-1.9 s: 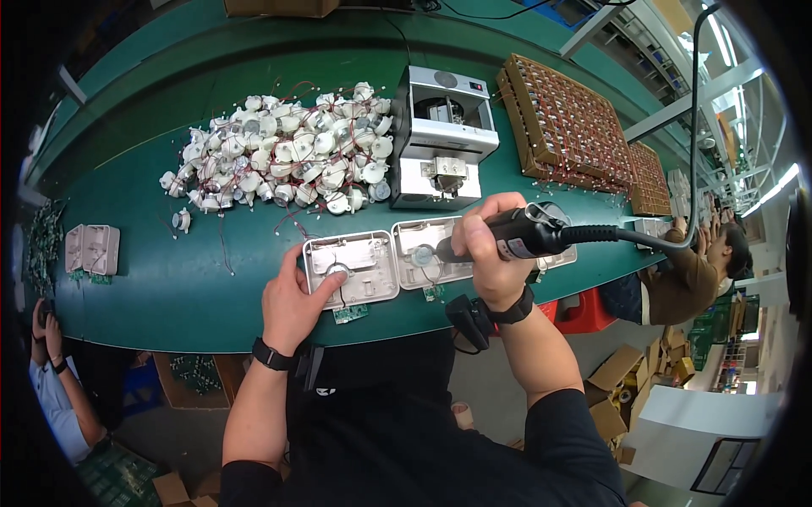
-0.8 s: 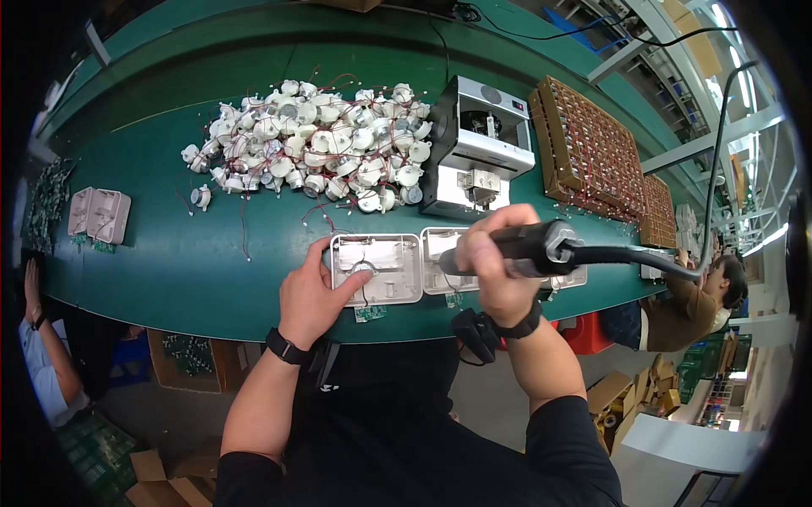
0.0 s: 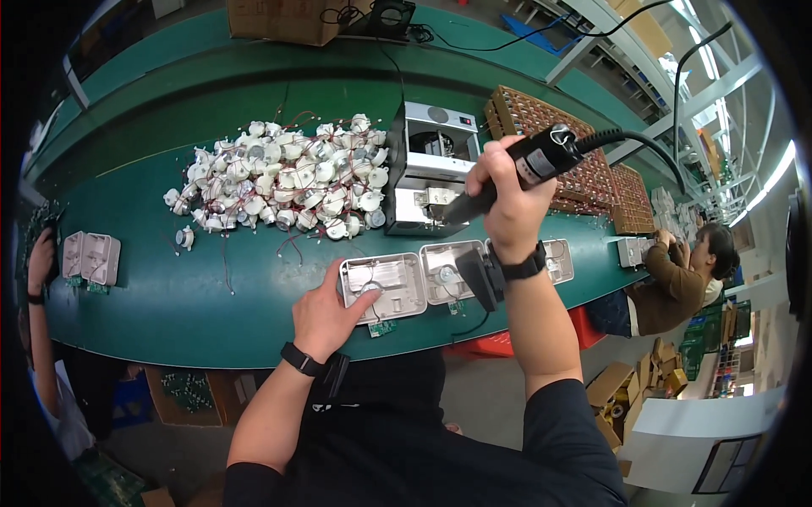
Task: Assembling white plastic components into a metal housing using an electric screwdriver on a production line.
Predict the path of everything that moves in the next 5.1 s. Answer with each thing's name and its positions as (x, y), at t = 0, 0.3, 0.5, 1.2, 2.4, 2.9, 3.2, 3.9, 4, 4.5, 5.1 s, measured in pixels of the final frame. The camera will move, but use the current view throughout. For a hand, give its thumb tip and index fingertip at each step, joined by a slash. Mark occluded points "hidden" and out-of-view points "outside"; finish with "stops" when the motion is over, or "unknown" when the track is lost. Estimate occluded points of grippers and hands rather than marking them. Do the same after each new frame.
black electric screwdriver: (514, 174) (472, 258) (459, 265) (521, 184) (427, 283) (512, 121) (469, 137) (497, 178) stops
white plastic housing: (384, 286) (383, 287) (385, 287) (385, 287) (372, 283) (384, 287) (384, 287) (384, 287) (384, 287) (426, 280) (546, 251)
white plastic housing: (452, 271) (452, 271) (452, 271) (452, 271) (452, 271) (452, 271) (452, 271) (452, 271) (452, 271) (487, 267) (573, 245)
white plastic housing: (501, 259) (501, 259) (501, 259) (501, 259) (501, 259) (501, 259) (501, 259) (501, 259) (501, 259) (533, 257) (597, 244)
white plastic housing: (556, 261) (556, 261) (556, 261) (556, 261) (556, 261) (556, 261) (556, 261) (556, 261) (556, 261) (587, 261) (628, 250)
left hand: (376, 296)/(341, 264) (376, 296)/(340, 263) (378, 293)/(343, 261) (381, 299)/(343, 258) (381, 300)/(342, 260) (321, 318)/(308, 296) (321, 317)/(310, 303) (325, 324)/(317, 301) (335, 326)/(327, 299) (382, 323)/(372, 289) (510, 289)/(505, 255)
right hand: (493, 154)/(498, 151) (433, 248)/(445, 233) (412, 259)/(428, 245) (505, 158)/(510, 157) (370, 276)/(381, 258) (500, 87)/(493, 113) (474, 111)/(459, 137) (490, 240)/(510, 228) (497, 254)/(521, 246) (549, 265)/(553, 258) (601, 251)/(600, 245)

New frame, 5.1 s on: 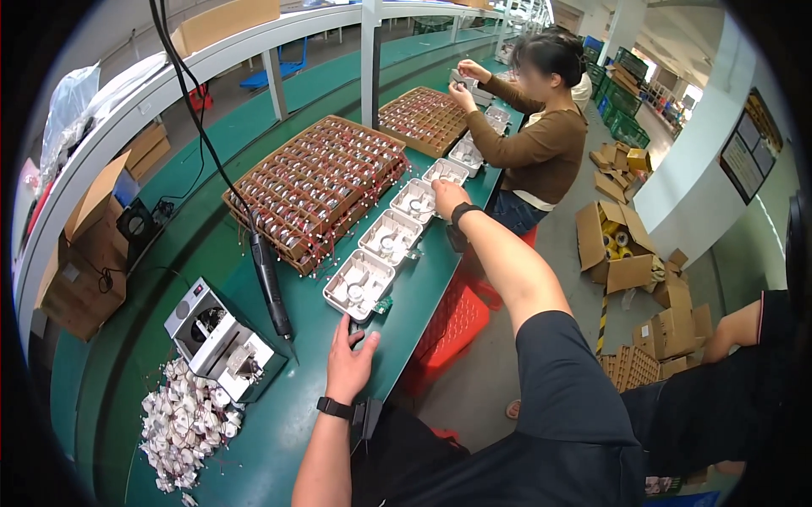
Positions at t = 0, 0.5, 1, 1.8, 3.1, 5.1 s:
white plastic housing: outside outside outside outside (284, 456) (284, 456)
left hand: (374, 336)/(346, 312) (323, 466)/(314, 454) outside outside (246, 449)/(236, 442) (299, 494)/(318, 481)
right hand: (438, 192)/(434, 188) (383, 312)/(380, 308) (320, 446)/(323, 444) (316, 453)/(318, 450) (261, 419)/(250, 406) (327, 504)/(305, 490)

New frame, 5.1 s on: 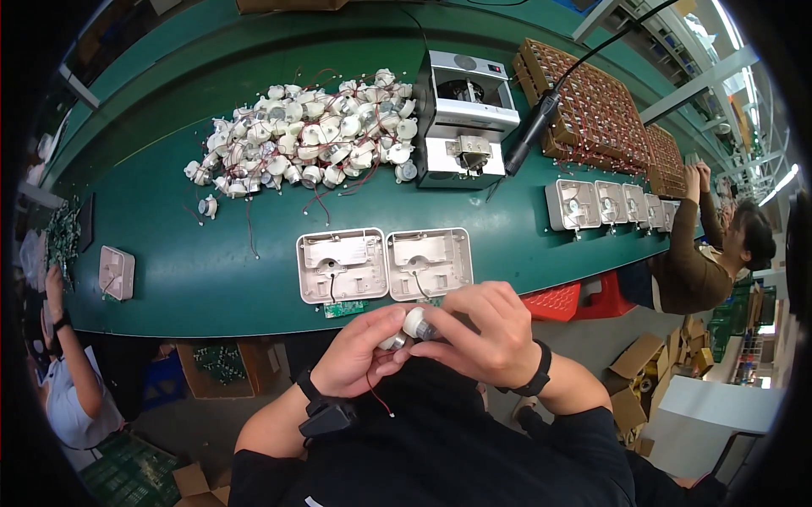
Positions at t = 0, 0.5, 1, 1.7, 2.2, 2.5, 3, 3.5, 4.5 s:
black electric screwdriver: (530, 132) (530, 132) (530, 132) (530, 132) (530, 132) (530, 132) (530, 132) (530, 132) (554, 147)
small white motor with wires: (419, 324) (419, 331) (420, 267) (431, 255) stops
small white motor with wires: (392, 340) (392, 349) (377, 330) (369, 324) (353, 329) (344, 308) (331, 277) (335, 277) (340, 277)
left hand: (395, 309)/(423, 313) (391, 314)/(420, 325) (388, 339)/(397, 309) (354, 309)/(383, 294) (340, 320)/(374, 317) (302, 285)/(293, 260) (339, 284)/(301, 240) (340, 284)/(304, 237) (336, 285)/(308, 244)
right hand: (424, 345)/(436, 315) (425, 352)/(432, 323) (425, 282)/(426, 266) (382, 334)/(370, 317) (376, 345)/(356, 333) (345, 290)/(330, 275) (345, 285)/(329, 269) (336, 287)/(333, 277) (547, 114)/(550, 123)

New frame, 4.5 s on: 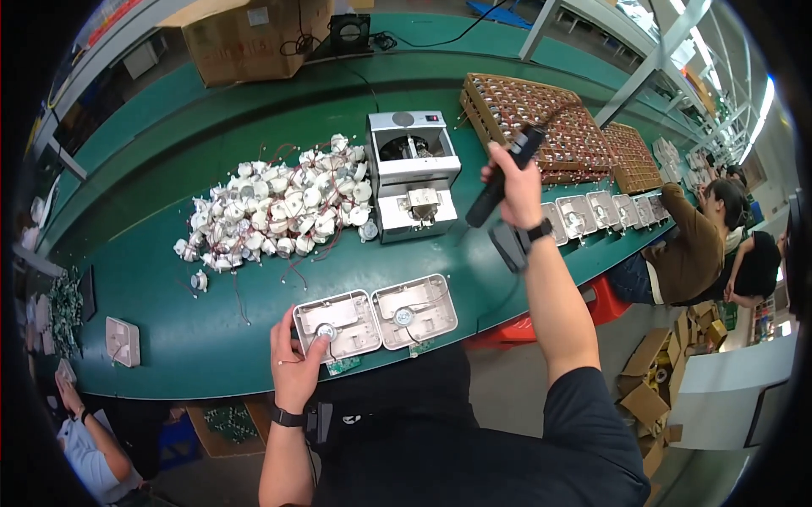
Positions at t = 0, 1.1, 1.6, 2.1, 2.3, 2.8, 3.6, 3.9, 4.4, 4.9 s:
black electric screwdriver: (505, 177) (467, 145) (467, 247) (455, 253) (476, 228) (478, 196) (455, 246) (473, 167) (430, 265) (419, 267)
white plastic housing: (337, 327) (344, 305) (343, 305) (344, 306) (350, 308) (372, 299) (374, 299) (393, 294) stops
small white motor with wires: (326, 333) (334, 311) (334, 312) (334, 311) (341, 313) (363, 304) (366, 304) (385, 298) stops
left hand: (323, 340)/(293, 307) (333, 320)/(301, 288) (332, 320)/(301, 286) (333, 319)/(302, 286) (339, 319)/(308, 286) (363, 312)/(331, 282) (367, 312)/(334, 281) (384, 307)/(351, 276) stops
right hand: (491, 149)/(497, 155) (445, 120)/(454, 119) (446, 236)/(463, 217) (428, 245)/(444, 228) (445, 212)/(459, 196) (457, 178)/(467, 168) (440, 234)/(455, 216) (454, 147)/(467, 133) (409, 259)/(427, 234) (399, 263)/(414, 242)

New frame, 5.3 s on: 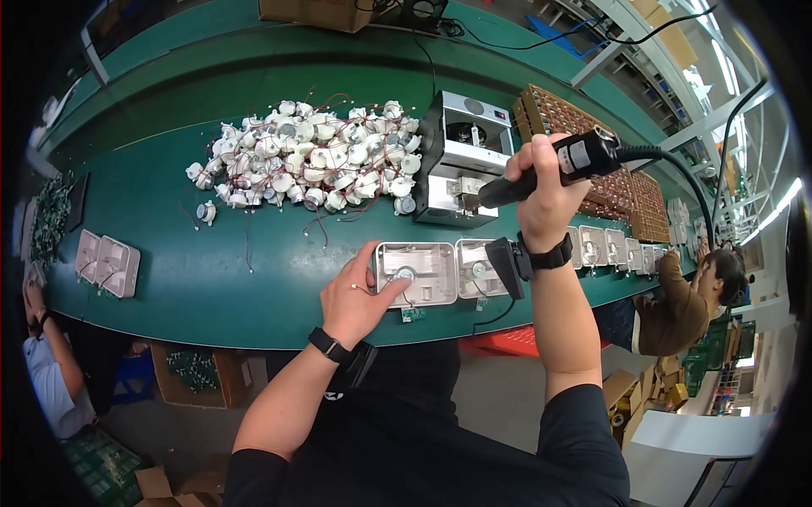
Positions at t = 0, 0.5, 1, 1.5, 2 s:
black electric screwdriver: (549, 169) (477, 259) (437, 253) (434, 260) (463, 227)
right hand: (538, 145)/(549, 139) (442, 248)/(463, 220) (389, 259)/(410, 226) (385, 265)/(405, 233) (418, 223)/(437, 196)

